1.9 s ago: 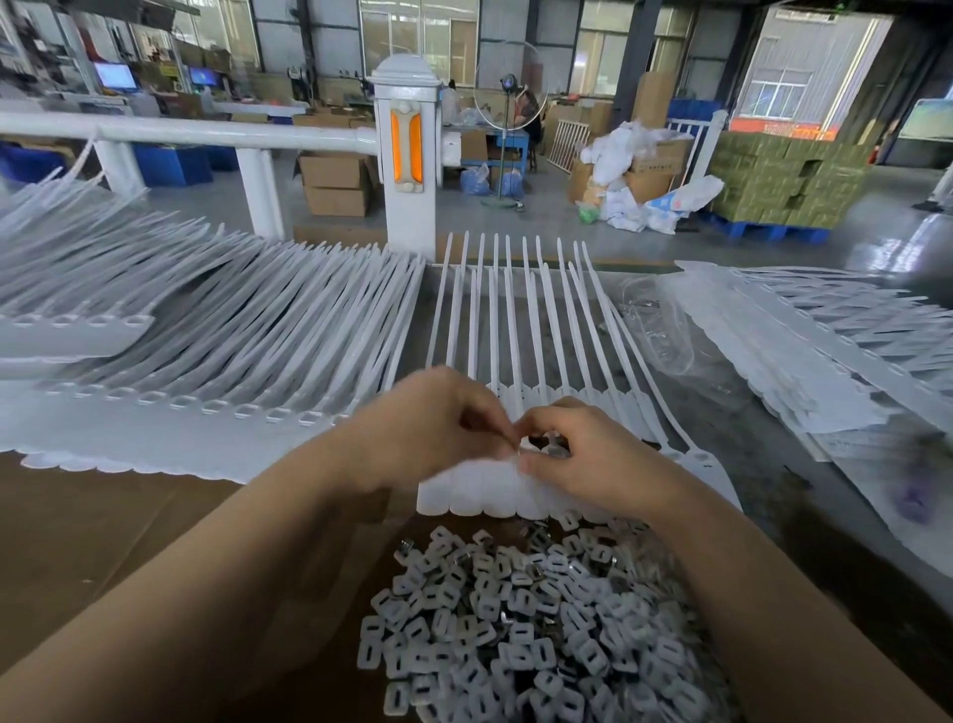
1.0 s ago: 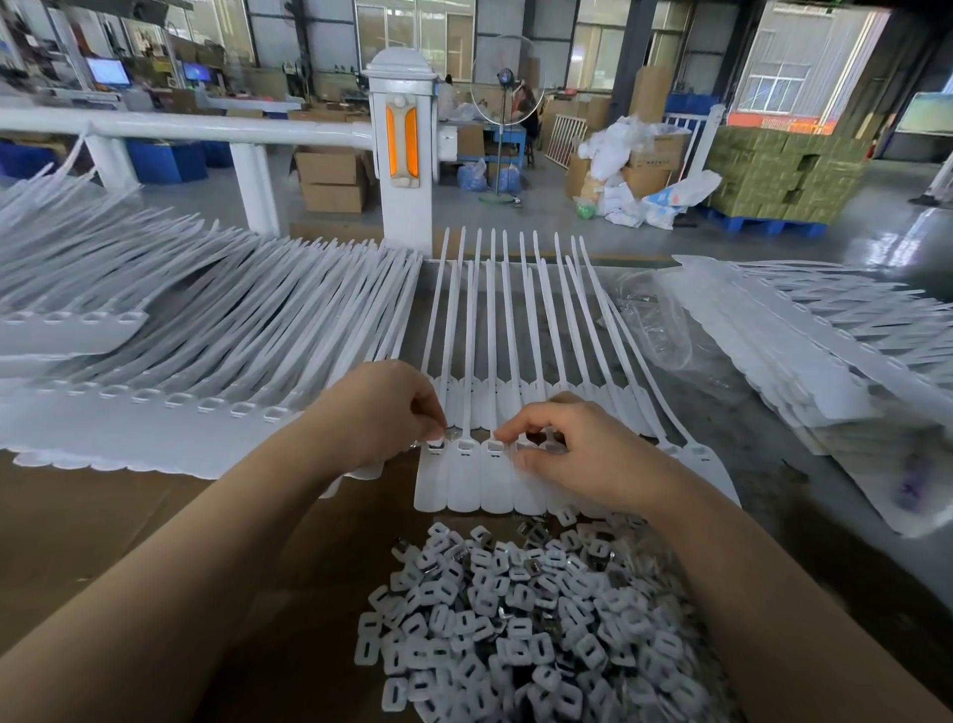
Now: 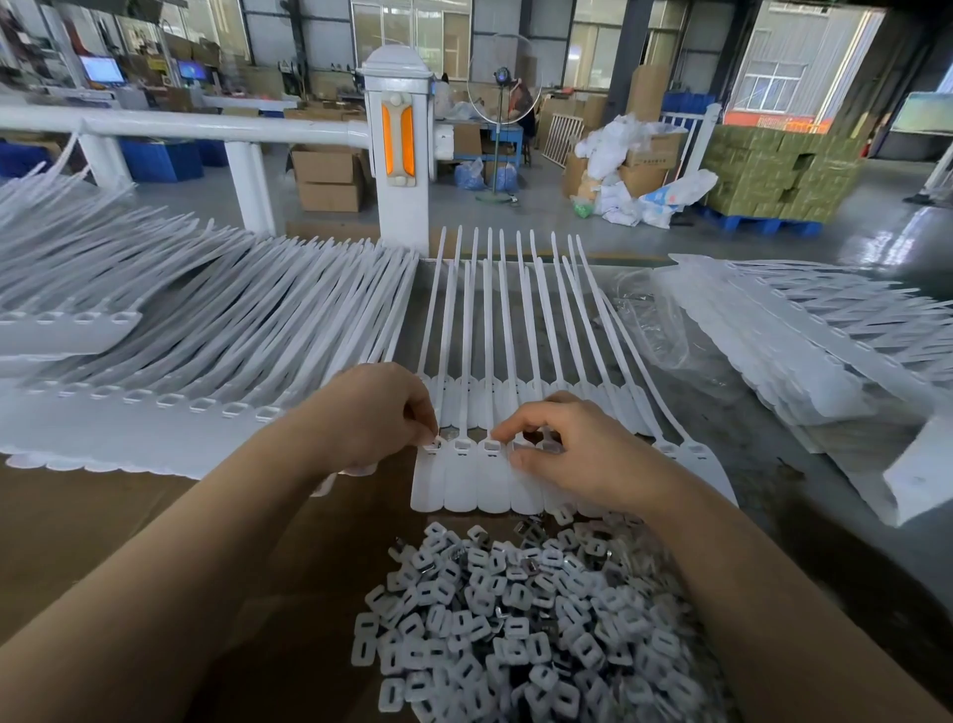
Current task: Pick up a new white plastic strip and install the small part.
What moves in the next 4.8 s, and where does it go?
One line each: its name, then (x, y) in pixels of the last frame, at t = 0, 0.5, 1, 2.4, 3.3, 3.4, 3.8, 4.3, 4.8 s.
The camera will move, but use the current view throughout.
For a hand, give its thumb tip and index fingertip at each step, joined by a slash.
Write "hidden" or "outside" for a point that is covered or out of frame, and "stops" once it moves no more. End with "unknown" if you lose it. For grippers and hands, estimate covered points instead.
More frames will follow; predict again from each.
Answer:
small metal locking clip: hidden hidden hidden (518, 427) (496, 419) (497, 420) (478, 410) (460, 438) (464, 445)
left hand: (431, 428)/(438, 430) (436, 430)/(435, 435) (422, 429)/(444, 436) (507, 439)/(512, 439) (486, 402)/(485, 414) (496, 404)/(493, 420) (481, 396)/(467, 422) (464, 416)/(452, 434) (466, 431)/(456, 436)
right hand: (500, 448)/(486, 437) (500, 449)/(486, 438) (500, 448)/(486, 436) (505, 436)/(494, 421) (500, 416)/(498, 425) (500, 418)/(495, 425) (504, 415)/(494, 415) (503, 445)/(494, 439) (503, 447)/(494, 441)

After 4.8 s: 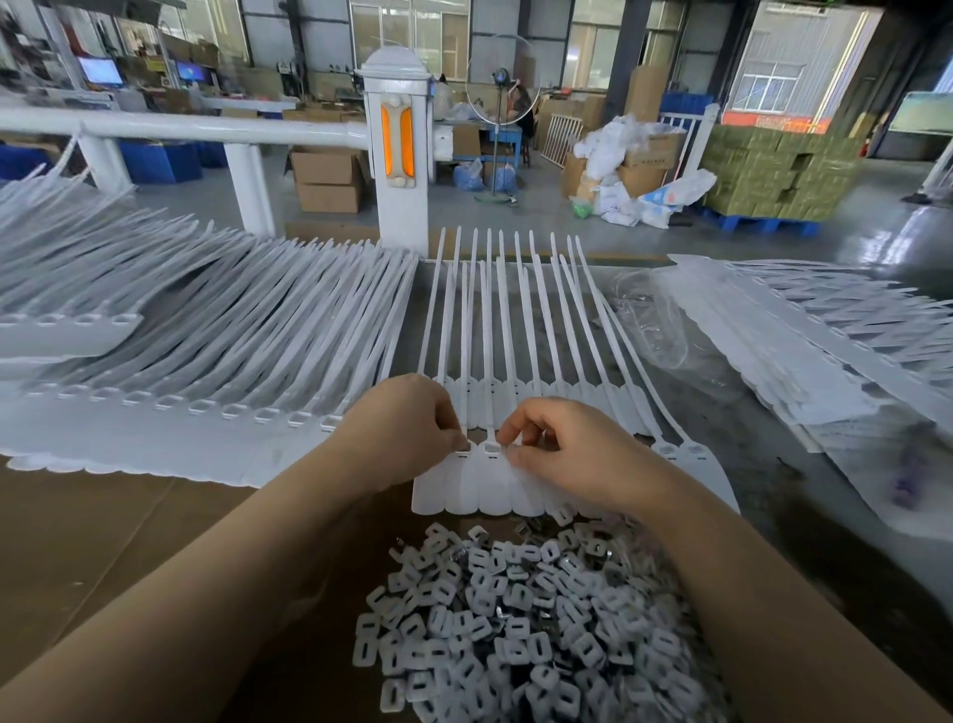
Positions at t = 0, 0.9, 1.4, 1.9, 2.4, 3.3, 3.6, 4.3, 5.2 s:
left hand: (466, 432)/(457, 436) (565, 512)/(586, 505) (533, 441)/(533, 443) (463, 420)/(465, 426) (469, 430)/(467, 434) (445, 431)/(479, 437) (494, 439)/(521, 446) (548, 512)/(555, 515) (550, 529)/(562, 530)
right hand: (503, 447)/(494, 442) (531, 421)/(505, 429) (525, 422)/(506, 426) (523, 424)/(500, 419) (520, 425)/(499, 418) (516, 428)/(495, 421) (516, 427)/(498, 422) stops

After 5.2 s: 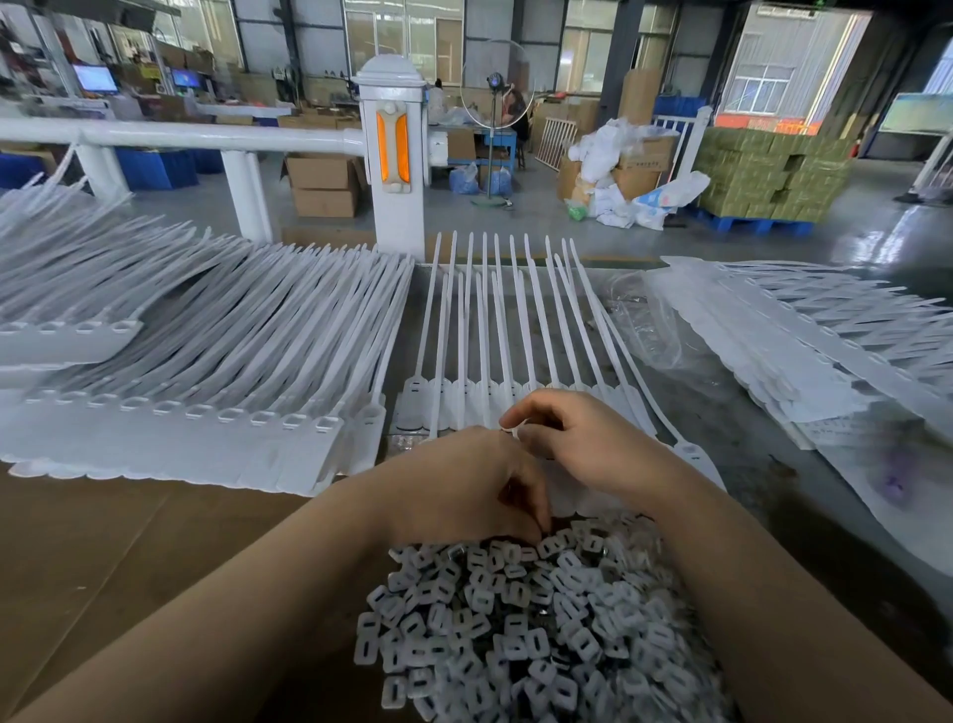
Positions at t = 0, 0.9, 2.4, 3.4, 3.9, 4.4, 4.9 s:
small metal locking clip: hidden hidden (494, 431) (494, 448) stops
left hand: (545, 528)/(557, 529) (548, 509)/(551, 514) (490, 416)/(482, 433) (491, 433)/(488, 440) (483, 433)/(491, 443) (487, 438)/(505, 442) (487, 439)/(503, 441)

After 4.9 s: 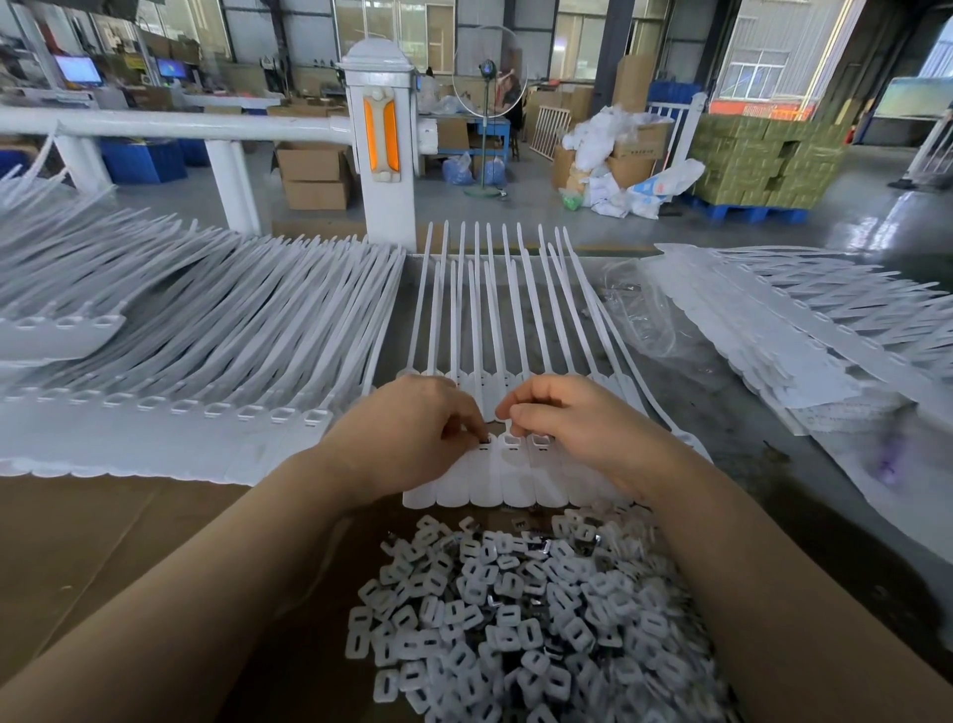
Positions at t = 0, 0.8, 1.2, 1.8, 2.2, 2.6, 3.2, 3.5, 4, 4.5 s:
left hand: (478, 430)/(494, 432) (476, 437)/(490, 437) (557, 497)/(571, 489) (555, 487)/(555, 479) (483, 413)/(489, 412) (491, 423)/(498, 415) (488, 401)/(483, 414) (478, 417)/(474, 433) (484, 424)/(476, 434) (484, 434)/(493, 443)

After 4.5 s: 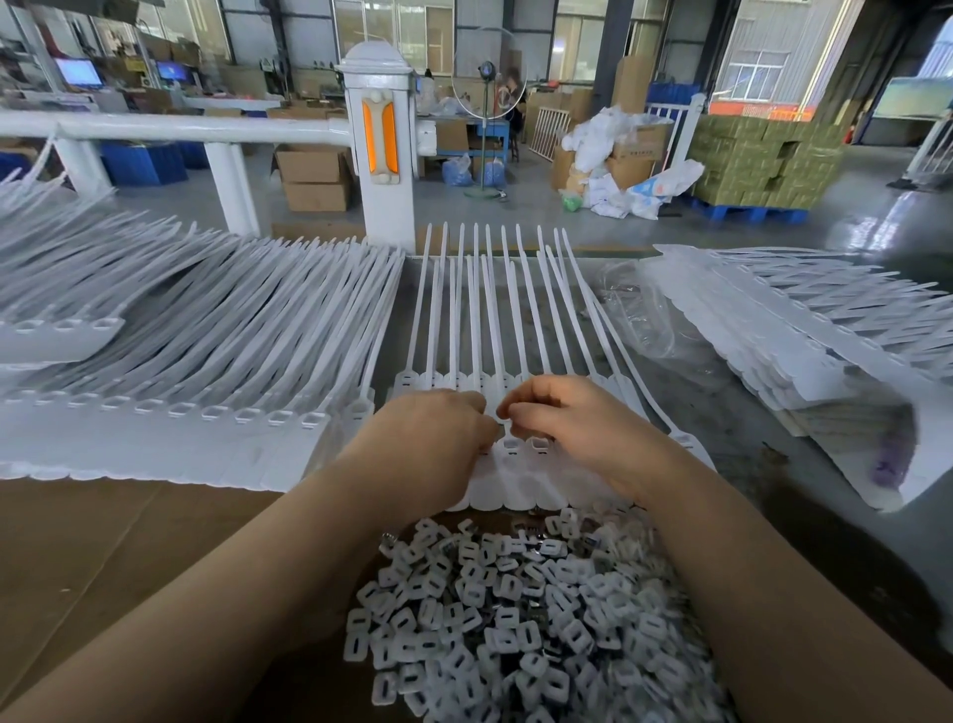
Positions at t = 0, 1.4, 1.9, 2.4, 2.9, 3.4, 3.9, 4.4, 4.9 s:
small metal locking clip: hidden (530, 525) (527, 511) (484, 411) (489, 413) (493, 399) (497, 409) (499, 421) (493, 440)
left hand: (483, 436)/(492, 445) (529, 526)/(550, 514) (529, 498)/(532, 500) (478, 402)/(480, 418) (487, 403)/(486, 419) (485, 389)/(489, 410) (493, 396)/(490, 415) (495, 410)/(490, 432) (493, 423)/(486, 437)
right hand: (506, 407)/(492, 412) (504, 397)/(493, 403) (507, 396)/(493, 402) (491, 422)/(495, 407) (484, 421)/(492, 405) (492, 394)/(490, 397) (493, 403)/(491, 408) (529, 420)/(490, 403) (517, 418)/(488, 404)

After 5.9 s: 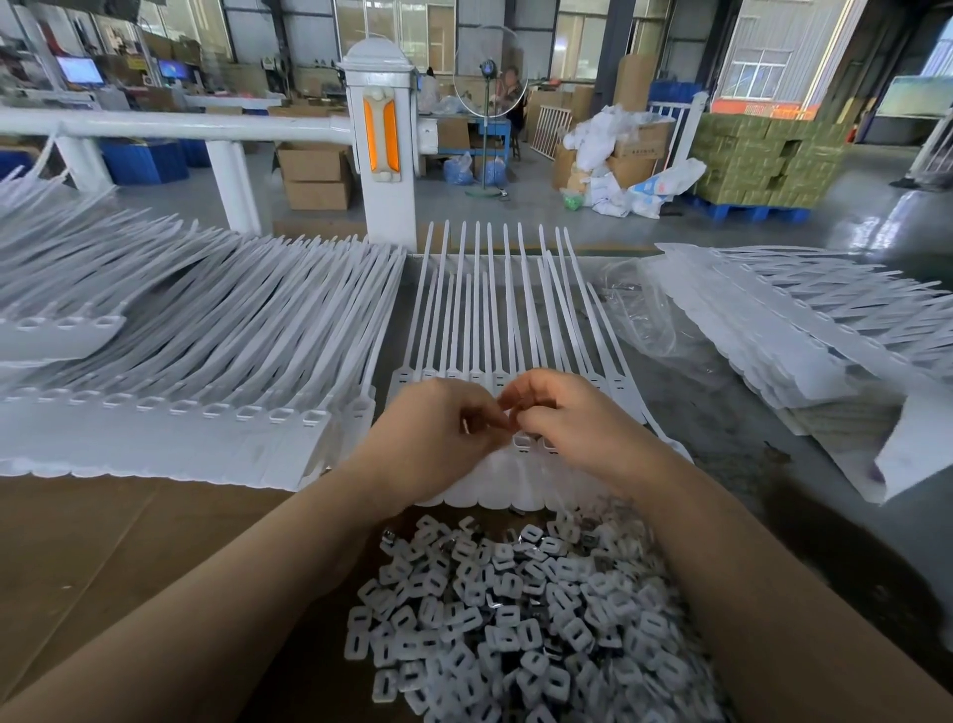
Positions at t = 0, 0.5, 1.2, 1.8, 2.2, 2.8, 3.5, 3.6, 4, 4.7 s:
small white plastic insert: hidden (567, 531) (503, 424) (497, 420) (491, 406) (496, 413) (496, 441) stops
left hand: (512, 431)/(522, 430) (556, 529)/(583, 514) (494, 426)/(509, 419) (490, 414)/(491, 398) (485, 406)/(487, 404) (490, 404)/(491, 419) (496, 415)/(495, 428) (494, 419)/(493, 425) (491, 433)/(509, 433) (494, 437)/(516, 430)
right hand: (518, 415)/(492, 403) (520, 411)/(496, 408) (513, 412)/(490, 406) (494, 412)/(495, 422) (502, 400)/(497, 408) (497, 404)/(490, 414) (509, 401)/(493, 407) (509, 401)/(493, 407) (509, 402)/(493, 407) (514, 412)/(495, 412)

